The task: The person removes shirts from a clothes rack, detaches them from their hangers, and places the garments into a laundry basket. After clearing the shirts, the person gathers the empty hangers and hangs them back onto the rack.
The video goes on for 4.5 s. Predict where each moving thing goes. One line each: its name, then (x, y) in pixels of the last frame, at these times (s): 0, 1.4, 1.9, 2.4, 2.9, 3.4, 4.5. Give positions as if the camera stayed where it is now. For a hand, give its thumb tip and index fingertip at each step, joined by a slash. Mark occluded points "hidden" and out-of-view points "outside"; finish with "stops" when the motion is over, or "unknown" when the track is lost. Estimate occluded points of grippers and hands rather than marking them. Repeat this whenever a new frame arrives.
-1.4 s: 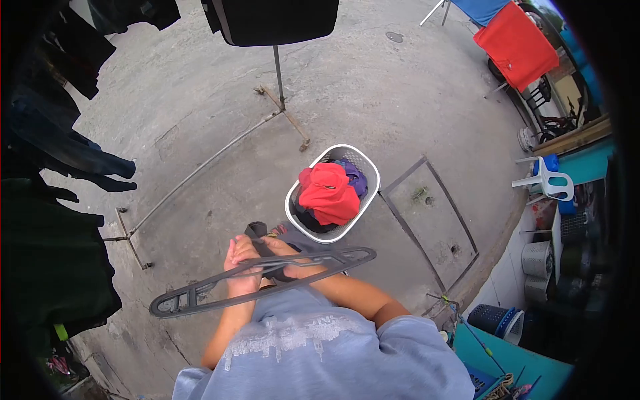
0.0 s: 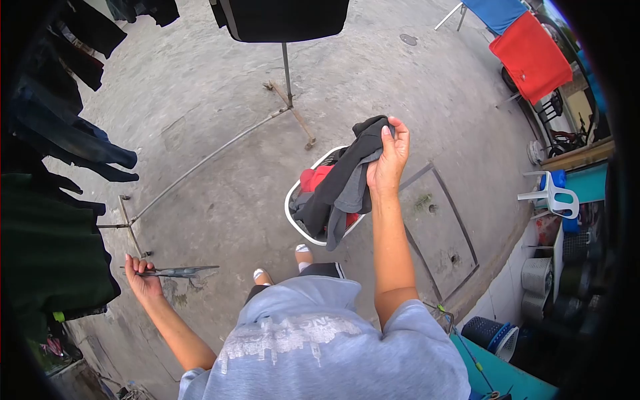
black and gray clothes: (342, 185) (323, 213) stops
dark gray plastic hangers: (168, 271) (179, 217) hidden hidden hidden hidden hidden
green shirt and black-neon shirt: (55, 250) (55, 250) (55, 250) (55, 250) (55, 250) (44, 194) (157, 263)
left hand: (124, 255)/(130, 263) (162, 249)/(141, 217) (115, 298)/(115, 284) (127, 303)/(126, 291) (118, 316)/(118, 304) (104, 335)/(104, 325) unknown
right hand: (387, 129)/(390, 122) (196, 208)/(188, 201) unknown

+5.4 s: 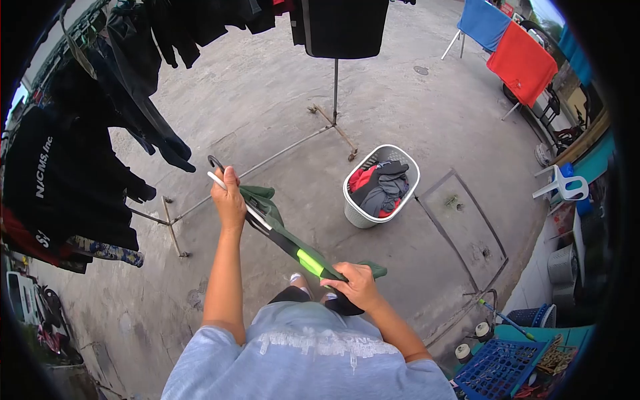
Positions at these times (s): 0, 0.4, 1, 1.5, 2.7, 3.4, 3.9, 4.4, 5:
green shirt and black-neon shirt: (305, 255) (305, 239) (330, 215) (333, 200) (395, 148) (372, 171) stops
cream and black hangers: (250, 212) (258, 201) (234, 184) (280, 221) (256, 232) (297, 165) (294, 75) outside outside
left hand: (226, 170)/(233, 180) (234, 168)/(240, 176) (228, 164)/(233, 168) (268, 178)/(270, 183) (232, 189)/(238, 192) (297, 141)/(291, 149) (254, 160)/(248, 148) (228, 182)/(232, 177) (75, 246)/(63, 241)
right hand: (323, 284)/(331, 270) (326, 228)/(332, 222) (348, 191)/(349, 189) (361, 179)/(359, 176) (414, 119)/(415, 121) (316, 156)/(312, 133) (282, 61)/(281, 58) outside (59, 44)/(70, 38)

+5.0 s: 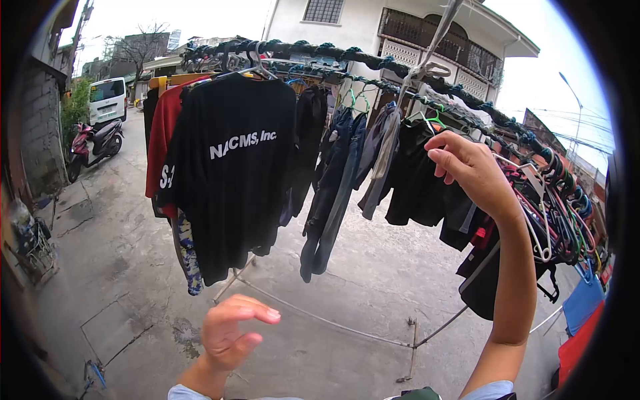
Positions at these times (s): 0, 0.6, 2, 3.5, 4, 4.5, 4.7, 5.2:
black lettered shirt and patterned shirt: (235, 170) (249, 178) (255, 398) (337, 385) (377, 399) outside outside outside
white and gray hangers: (252, 70) (214, 68) (272, 382) (387, 355) (403, 365) (417, 388) (421, 388) (421, 395)
left hand: (261, 337)/(252, 315) (16, 231)/(16, 216) (303, 365)/(297, 365) (373, 321)/(370, 326) (387, 337)/(383, 338) (402, 379)/(406, 371) (404, 379)/(407, 370) (407, 384)/(412, 377)
right hand: (436, 148)/(434, 151) (214, 79)/(239, 67) outside/(280, 384) outside/(407, 394) (445, 399)/(444, 398) outside outside outside

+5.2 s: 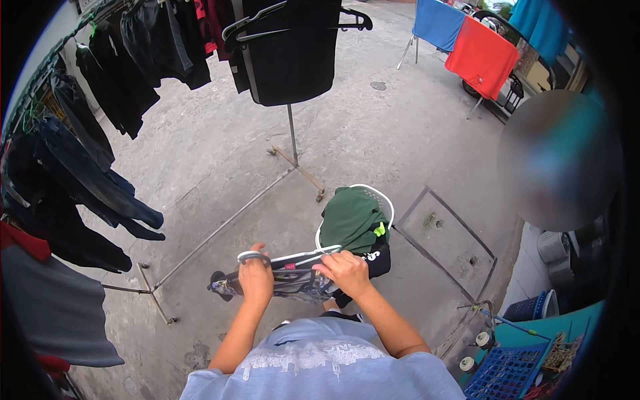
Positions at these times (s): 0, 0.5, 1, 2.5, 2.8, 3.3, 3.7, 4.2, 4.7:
black lettered shirt and patterned shirt: (305, 283) (281, 287) (284, 285) (312, 284) (341, 256) (347, 222) stops
white and gray hangers: (280, 265) (281, 273) (274, 274) (269, 268) (212, 263) (226, 264) (263, 244) (289, 221) outside
left hand: (265, 257)/(261, 247) (264, 267)/(264, 255) (248, 259)/(248, 253) (275, 234)/(278, 231) (205, 243)/(209, 239) (198, 260)/(209, 264) (263, 232)/(264, 234) (266, 221)/(249, 203) (247, 274)/(231, 258)
right hand: (318, 268)/(331, 264) (320, 281)/(327, 279) (331, 288)/(332, 284) (306, 293)/(301, 289) (372, 185)/(370, 183) (377, 165)/(377, 159) (325, 223)/(323, 196) (291, 216)/(284, 206) outside

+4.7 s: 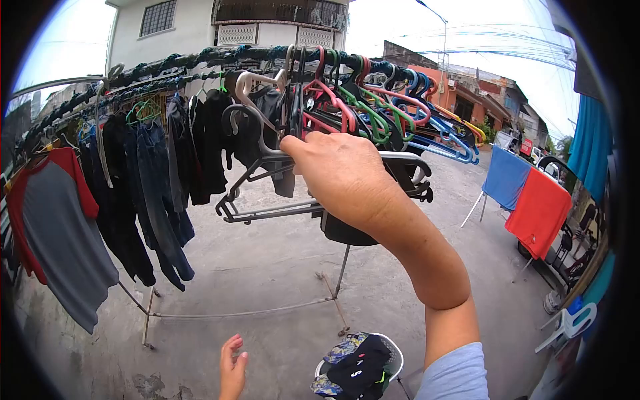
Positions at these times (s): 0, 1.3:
white and gray hangers: (310, 185) (259, 111)
left hand: (245, 358)/(241, 341) (182, 392)/(178, 381)
right hand: (309, 171)/(303, 158) (243, 70)/(253, 65)

